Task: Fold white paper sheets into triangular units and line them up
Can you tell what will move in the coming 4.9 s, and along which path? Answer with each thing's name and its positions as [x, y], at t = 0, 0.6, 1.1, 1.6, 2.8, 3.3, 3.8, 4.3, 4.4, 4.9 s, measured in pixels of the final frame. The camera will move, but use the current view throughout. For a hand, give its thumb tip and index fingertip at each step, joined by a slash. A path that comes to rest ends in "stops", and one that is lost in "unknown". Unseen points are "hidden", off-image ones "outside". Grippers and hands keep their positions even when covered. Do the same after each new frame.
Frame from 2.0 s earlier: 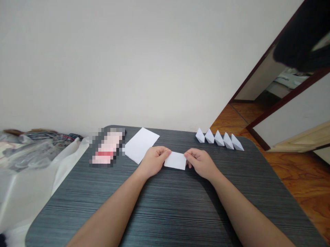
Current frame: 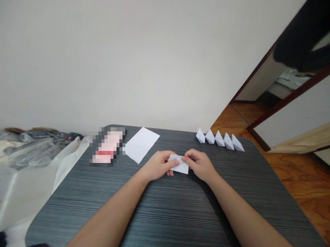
right hand: [184, 158]/[186, 162] [184, 158]/[183, 154] [184, 158]/[184, 164] [189, 153]/[184, 159] [186, 157]/[186, 164] [186, 157]/[186, 164] [185, 158]/[185, 163] [184, 158]/[184, 163] [184, 158]/[184, 164] [186, 155]/[186, 165]

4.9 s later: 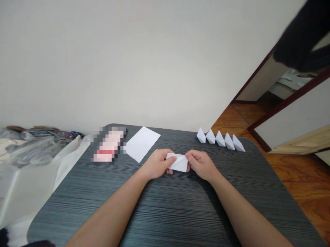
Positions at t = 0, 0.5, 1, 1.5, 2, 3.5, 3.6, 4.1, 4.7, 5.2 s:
left hand: [177, 158]/[177, 162] [178, 158]/[178, 163] [178, 159]/[179, 164] [178, 159]/[179, 163] [181, 161]/[178, 155] [179, 160]/[178, 153] [179, 160]/[178, 155] [180, 161]/[179, 154] [178, 160]/[177, 153] [177, 158]/[178, 150]
right hand: [187, 155]/[186, 164] [183, 160]/[185, 165] [182, 162]/[184, 167] [183, 160]/[184, 167] [182, 159]/[184, 166] [186, 155]/[187, 162] [186, 155]/[187, 162] [184, 160]/[185, 166] [188, 154]/[189, 160] [185, 157]/[187, 165]

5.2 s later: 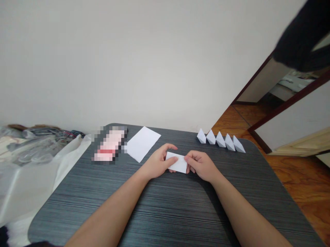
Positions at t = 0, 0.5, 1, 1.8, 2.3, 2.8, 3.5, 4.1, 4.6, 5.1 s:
left hand: [177, 158]/[178, 151] [175, 156]/[177, 156] [176, 155]/[177, 156] [173, 149]/[179, 154] [178, 157]/[180, 162] [177, 155]/[179, 161] [176, 154]/[177, 159] stops
right hand: [185, 158]/[187, 165] [184, 159]/[186, 166] [185, 157]/[187, 165] [189, 156]/[184, 158] [185, 158]/[184, 163] [186, 157]/[179, 156] [184, 161]/[176, 157] [186, 156]/[185, 165] stops

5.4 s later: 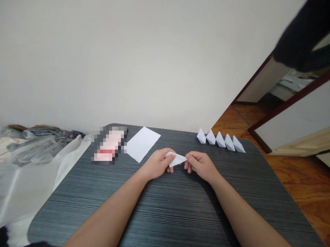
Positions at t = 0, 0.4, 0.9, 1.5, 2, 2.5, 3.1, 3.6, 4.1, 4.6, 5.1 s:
left hand: [176, 155]/[178, 159] [175, 155]/[178, 159] [175, 154]/[177, 159] [176, 156]/[178, 160] [177, 157]/[179, 163] [177, 158]/[180, 164] [179, 160]/[179, 162] [177, 159]/[179, 164] [176, 156]/[176, 164] [176, 155]/[176, 162] [176, 157]/[178, 166]
right hand: [187, 156]/[186, 166] [186, 157]/[184, 164] [186, 157]/[184, 164] [185, 158]/[185, 164] [184, 160]/[185, 164] stops

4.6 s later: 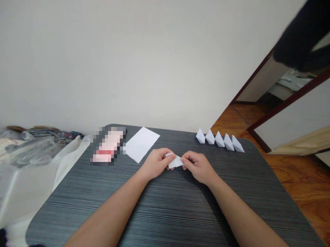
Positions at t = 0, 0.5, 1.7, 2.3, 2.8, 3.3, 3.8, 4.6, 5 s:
left hand: [175, 155]/[176, 162] [176, 157]/[177, 166] [171, 151]/[173, 159] [172, 151]/[173, 157] [172, 152]/[173, 154] [174, 153]/[175, 158] [176, 157]/[179, 160] [177, 157]/[179, 162] [179, 160]/[182, 162]
right hand: [183, 160]/[183, 166] [182, 161]/[182, 167] [186, 156]/[186, 165] [187, 157]/[188, 164] [188, 154]/[188, 161] [187, 158]/[187, 164] [187, 157]/[188, 162] [183, 162]/[179, 158] [183, 160]/[182, 160]

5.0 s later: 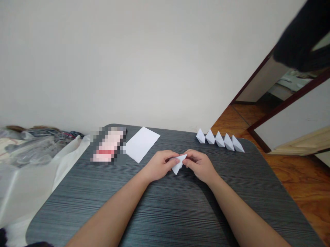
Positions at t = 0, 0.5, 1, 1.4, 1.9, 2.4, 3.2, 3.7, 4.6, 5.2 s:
folded white paper: [178, 163] [179, 164] [179, 162] [180, 164] [181, 169] [178, 162] [181, 157] [179, 155] [175, 157] [174, 160]
left hand: [179, 160]/[183, 162] [179, 161]/[181, 161] [177, 159]/[175, 161] [178, 161]/[176, 165] [180, 166]/[174, 169] [178, 160]/[175, 165] [174, 153]/[177, 160] [172, 151]/[175, 157] [175, 155]/[176, 159] [176, 158]/[178, 160]
right hand: [184, 161]/[182, 160] [183, 161]/[187, 161] [182, 159]/[182, 161] [182, 160]/[183, 163] [182, 159]/[181, 162] [183, 158]/[183, 163] [187, 154]/[186, 161] [188, 153]/[186, 158] [183, 167]/[180, 160] [184, 163]/[182, 165]

